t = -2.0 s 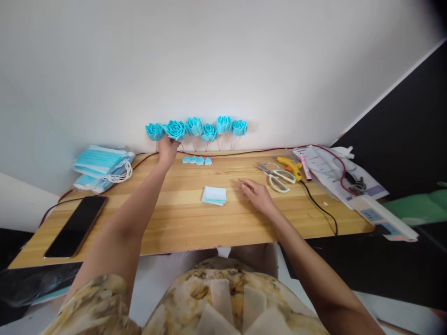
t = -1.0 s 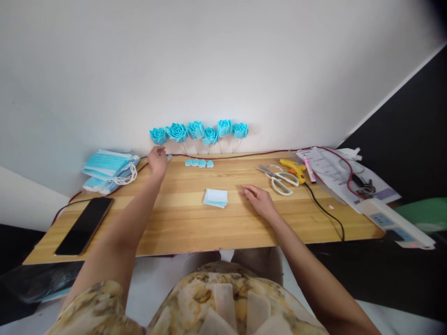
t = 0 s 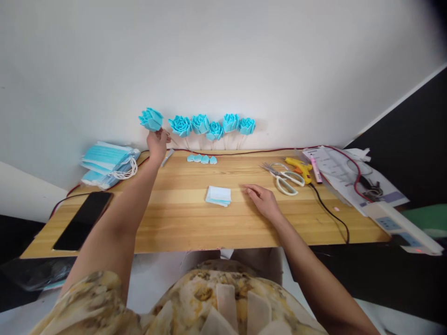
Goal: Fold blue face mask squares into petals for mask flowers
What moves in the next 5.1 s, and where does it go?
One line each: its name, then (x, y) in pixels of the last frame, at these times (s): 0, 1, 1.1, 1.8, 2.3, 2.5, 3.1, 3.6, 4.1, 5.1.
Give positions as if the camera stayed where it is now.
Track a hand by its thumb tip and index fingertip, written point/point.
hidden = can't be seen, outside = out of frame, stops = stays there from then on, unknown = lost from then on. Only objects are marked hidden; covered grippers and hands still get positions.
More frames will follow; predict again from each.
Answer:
blue mask flower: (151, 119) (160, 125) (160, 126) (157, 125) (156, 124) (153, 124) (161, 122) stops
left hand: (164, 129)/(164, 131) (166, 139)/(168, 138) (166, 139)/(168, 137) (166, 139)/(166, 137) (165, 143)/(164, 136) (165, 142)/(163, 136) (168, 138)/(171, 138) (169, 139)/(171, 138) (163, 145)/(164, 141) (232, 170)/(233, 167)
right hand: (249, 189)/(242, 187) (249, 189)/(243, 187) (249, 189)/(242, 187) (249, 190)/(242, 187) (248, 190)/(241, 187) (248, 191)/(241, 187) (248, 190)/(241, 188) (248, 190)/(241, 188) (248, 191)/(240, 188) (248, 146)/(245, 141)

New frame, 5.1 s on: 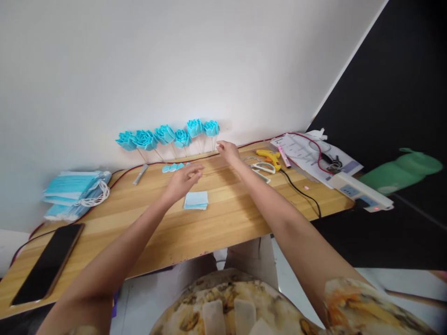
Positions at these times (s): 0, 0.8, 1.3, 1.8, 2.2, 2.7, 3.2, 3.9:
blue mask flower: (194, 128) (198, 129) (197, 128) (200, 128) (193, 130) (203, 127) stops
left hand: (201, 173)/(204, 169) (203, 151)/(204, 144) (204, 150)/(207, 144) (207, 151)/(210, 145) (201, 155)/(205, 148) (204, 156)/(208, 149) unknown
right hand: (219, 147)/(216, 143) (214, 143)/(213, 145) (216, 143)/(215, 145) (216, 144)/(216, 146) (216, 146)/(217, 147) (207, 148)/(206, 147) stops

